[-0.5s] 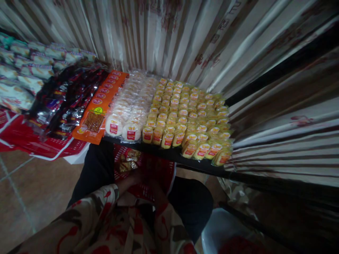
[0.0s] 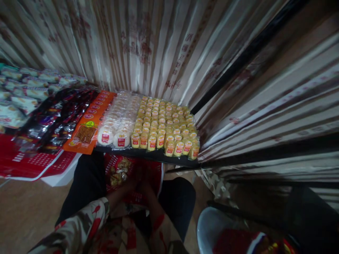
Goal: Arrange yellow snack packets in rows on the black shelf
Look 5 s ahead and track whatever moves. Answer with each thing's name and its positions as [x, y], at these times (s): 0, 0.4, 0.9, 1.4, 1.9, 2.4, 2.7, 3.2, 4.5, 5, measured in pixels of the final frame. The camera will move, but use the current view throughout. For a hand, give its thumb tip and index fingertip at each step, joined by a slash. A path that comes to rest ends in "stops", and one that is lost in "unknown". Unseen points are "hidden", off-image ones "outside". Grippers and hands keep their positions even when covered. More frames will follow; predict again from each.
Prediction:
yellow snack packet with red label: hidden hidden [147, 175] [155, 177] [160, 165] [163, 151] [162, 148] [163, 145] hidden hidden

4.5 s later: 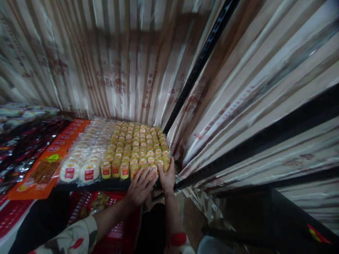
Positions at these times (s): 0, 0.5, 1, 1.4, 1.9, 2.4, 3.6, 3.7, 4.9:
left hand: [151, 186]/[157, 177] [151, 179]/[154, 167] [150, 177]/[154, 166] [145, 179]/[150, 168] [142, 176]/[148, 165] [138, 176]/[142, 164] [122, 176]/[123, 164] [121, 177]/[122, 164] unknown
right hand: [160, 164]/[172, 158] [156, 160]/[167, 153] [157, 159]/[167, 152] [155, 163]/[169, 156] [150, 164]/[165, 155] [150, 164]/[169, 156] [131, 168]/[140, 156] [131, 168]/[140, 156] unknown

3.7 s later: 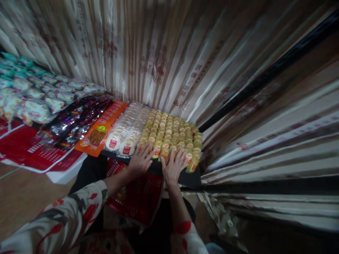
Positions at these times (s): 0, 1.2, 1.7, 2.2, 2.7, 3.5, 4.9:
yellow snack packet with red label: hidden hidden hidden hidden [145, 182] [144, 177] [147, 155]

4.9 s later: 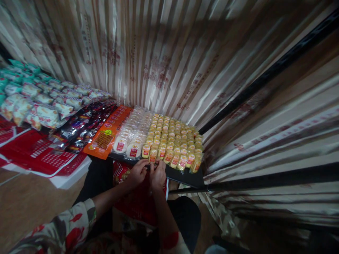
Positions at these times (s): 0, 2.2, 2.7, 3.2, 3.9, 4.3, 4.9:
yellow snack packet with red label: hidden hidden hidden [138, 187] [158, 175] [164, 161] [161, 160]
left hand: [144, 169]/[151, 164] [133, 189]/[136, 189] unknown

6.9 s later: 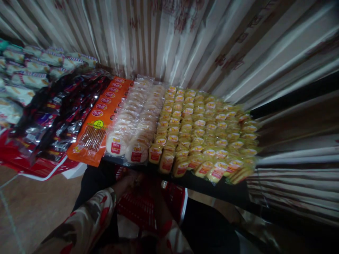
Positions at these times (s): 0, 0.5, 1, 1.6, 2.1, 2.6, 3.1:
yellow snack packet with red label: hidden hidden [150, 173] [167, 175] [182, 172] [187, 159] [185, 153]

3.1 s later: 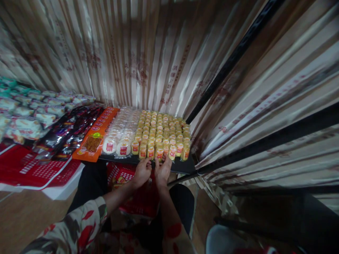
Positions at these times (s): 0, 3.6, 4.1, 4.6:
yellow snack packet with red label: hidden hidden [147, 177] [156, 181]

